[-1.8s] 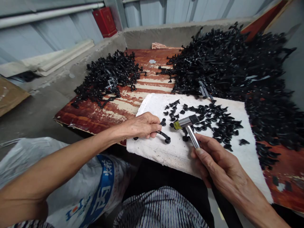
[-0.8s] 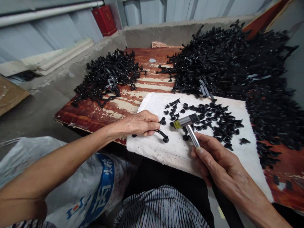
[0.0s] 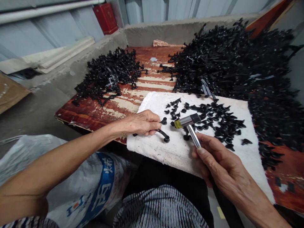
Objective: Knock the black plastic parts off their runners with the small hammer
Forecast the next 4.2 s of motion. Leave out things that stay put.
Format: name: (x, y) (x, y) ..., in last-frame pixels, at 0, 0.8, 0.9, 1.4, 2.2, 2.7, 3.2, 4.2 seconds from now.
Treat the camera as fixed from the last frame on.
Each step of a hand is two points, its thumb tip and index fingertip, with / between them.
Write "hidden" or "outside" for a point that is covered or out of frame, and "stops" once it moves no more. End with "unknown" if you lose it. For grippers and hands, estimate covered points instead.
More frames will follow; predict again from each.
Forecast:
small hammer with yellow tip and black grip: (201, 151) (187, 133) (203, 130) (186, 131) (267, 152) (273, 154) (279, 157) (295, 190)
branched black plastic piece with round caps: (156, 129) (155, 130) (155, 129) (154, 129) (127, 83) hidden hidden hidden
branched black plastic runner: hidden hidden hidden hidden hidden hidden (197, 63) (267, 147)
left hand: (162, 127)/(152, 133) (160, 128)/(152, 133) (160, 128)/(152, 134) (159, 128)/(152, 133) (131, 76)/(126, 72) (207, 82)/(199, 85) (210, 56)/(205, 62) (242, 150)/(289, 159)
right hand: (195, 144)/(190, 137) (190, 137)/(176, 113) (195, 134)/(185, 105) (187, 139)/(175, 116) (257, 137)/(235, 128) unknown

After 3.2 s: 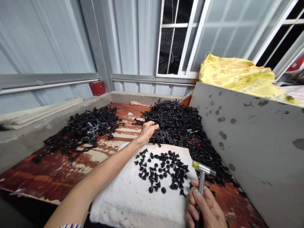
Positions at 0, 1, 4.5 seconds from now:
small hammer with yellow tip and black grip: (200, 198) outside outside
branched black plastic runner: (153, 129) (189, 192) (124, 179)
left hand: (159, 127)/(157, 129) (178, 197)/(194, 200) (125, 176)/(121, 174)
right hand: (192, 187)/(190, 182) (203, 196)/(204, 194) outside

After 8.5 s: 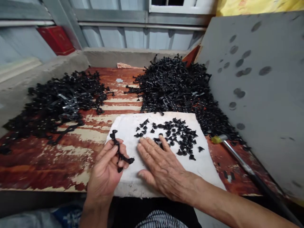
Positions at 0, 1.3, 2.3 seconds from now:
branched black plastic runner: (118, 151) (115, 152) (112, 152)
left hand: (122, 145)/(122, 141) (117, 145)/(117, 142) (111, 145)/(111, 142)
right hand: (139, 173)/(137, 147) (137, 171)/(130, 151) (132, 158)/(131, 144)

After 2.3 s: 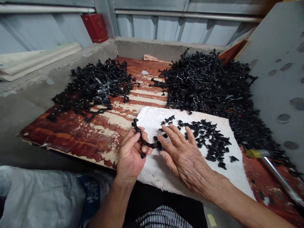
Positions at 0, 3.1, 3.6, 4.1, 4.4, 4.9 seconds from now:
branched black plastic runner: (142, 139) hidden hidden (145, 141) (144, 139) (149, 140)

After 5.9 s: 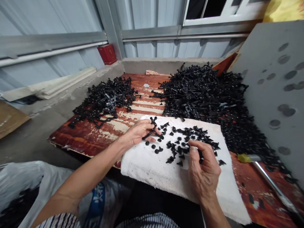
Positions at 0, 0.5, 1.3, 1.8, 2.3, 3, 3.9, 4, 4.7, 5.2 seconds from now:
branched black plastic runner: (153, 130) (154, 129) (148, 129) (142, 128) (148, 131) (148, 143) (149, 146) (149, 147) (156, 127) (152, 124)
left hand: (156, 127)/(153, 126) (159, 127)/(154, 125) (152, 125)/(150, 126) (146, 125)/(145, 124) (154, 128)/(151, 127) (158, 140)/(153, 141) (156, 144)/(152, 145) (157, 145)/(153, 146) (163, 128)/(161, 126) (161, 123)/(159, 122)
right hand: (193, 148)/(188, 143) (192, 148)/(187, 144) (191, 148)/(186, 144) (190, 148)/(185, 144) (191, 148)/(186, 145) (190, 149)/(185, 145) (165, 157)/(161, 155) (168, 155)/(164, 157) (182, 147)/(177, 149) (182, 147)/(177, 149)

